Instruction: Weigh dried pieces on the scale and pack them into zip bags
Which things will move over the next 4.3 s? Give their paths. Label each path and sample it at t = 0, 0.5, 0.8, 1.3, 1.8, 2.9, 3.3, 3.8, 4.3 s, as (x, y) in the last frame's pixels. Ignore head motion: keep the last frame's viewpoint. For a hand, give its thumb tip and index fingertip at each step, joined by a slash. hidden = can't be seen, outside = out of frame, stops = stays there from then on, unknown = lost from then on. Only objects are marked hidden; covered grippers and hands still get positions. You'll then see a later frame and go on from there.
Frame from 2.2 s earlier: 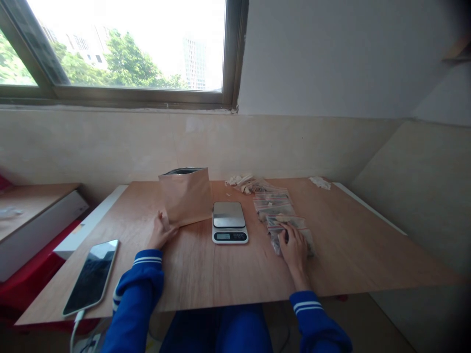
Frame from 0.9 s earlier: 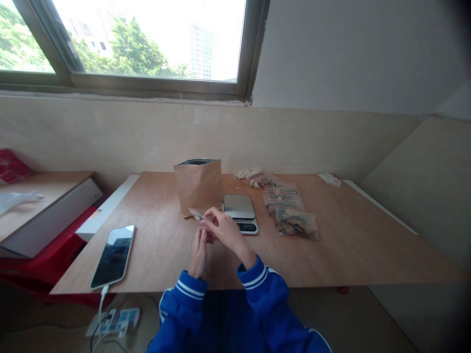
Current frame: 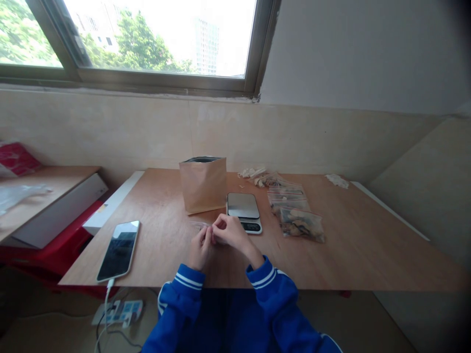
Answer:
clear zip bag of brown dried slices: (205, 229) (211, 223) (211, 219) (207, 213) stops
handful of brown dried slices: hidden hidden hidden hidden (211, 218) (218, 154) (209, 162) (203, 165) (199, 165)
right hand: (217, 224)/(218, 227) (224, 203)/(226, 206) (223, 206)/(219, 204) (212, 211)/(199, 201) (206, 225)/(202, 219) (216, 155)/(215, 152) (207, 163)/(206, 162) (201, 160)/(205, 167) (198, 166)/(203, 168)

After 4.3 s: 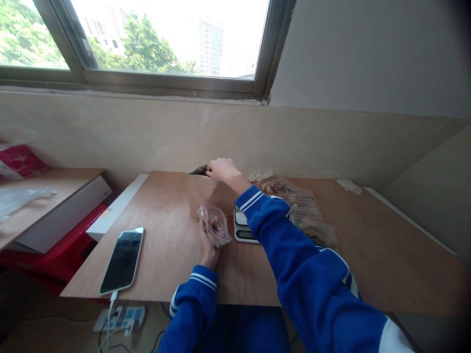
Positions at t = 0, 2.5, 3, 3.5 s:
handful of brown dried slices: hidden (223, 221) (231, 219) (234, 192)
right hand: (205, 172)/(211, 173) (219, 227)/(212, 221) (226, 220)/(226, 211) (239, 192)/(238, 187)

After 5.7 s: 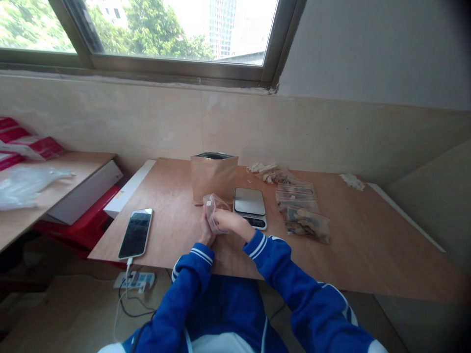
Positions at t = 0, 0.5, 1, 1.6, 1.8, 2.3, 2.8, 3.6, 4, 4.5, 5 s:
clear zip bag of brown dried slices: (215, 213) (218, 215) (225, 211) (224, 212) (225, 211) (212, 215) (214, 217) (222, 216) (231, 221) (225, 239) (215, 227)
small dark dried piece: hidden hidden hidden (217, 215) (217, 214) (239, 194) (216, 155) hidden hidden hidden hidden
left hand: (206, 205)/(217, 203) (208, 205)/(219, 203) (220, 220)/(222, 217) (213, 217)/(213, 212) (212, 217)/(212, 211) (196, 217)/(198, 215) (199, 221)/(200, 220) (204, 222)/(207, 224) (203, 217)/(211, 220) (221, 218)/(221, 219) (199, 209)/(200, 211)

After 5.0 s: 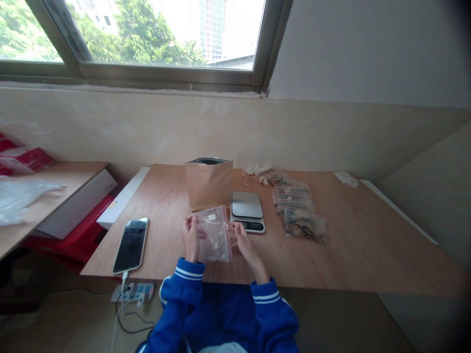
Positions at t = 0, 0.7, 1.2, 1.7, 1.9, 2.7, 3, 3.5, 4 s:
clear zip bag of brown dried slices: (212, 234) (222, 226) (217, 230) (216, 232) (209, 232) stops
clear zip bag of dark and pale dried pieces: (305, 225) (305, 225) (305, 225) (306, 225) (306, 225) (307, 228) (288, 228) (238, 242) (222, 223)
left hand: (196, 216)/(196, 218) (215, 223)/(214, 226) (207, 226)/(201, 223) (227, 239)/(226, 223) (222, 238)/(219, 222) (241, 243)/(250, 243) (236, 235)/(238, 223) (228, 232)/(226, 238) (228, 225)/(230, 229)
right hand: (234, 225)/(229, 226) (229, 230)/(227, 233) (266, 227)/(266, 224) (287, 230)/(297, 228) (287, 232)/(292, 234) (293, 232)/(306, 229) (287, 233)/(288, 230) (255, 235)/(251, 229) (229, 233)/(225, 230)

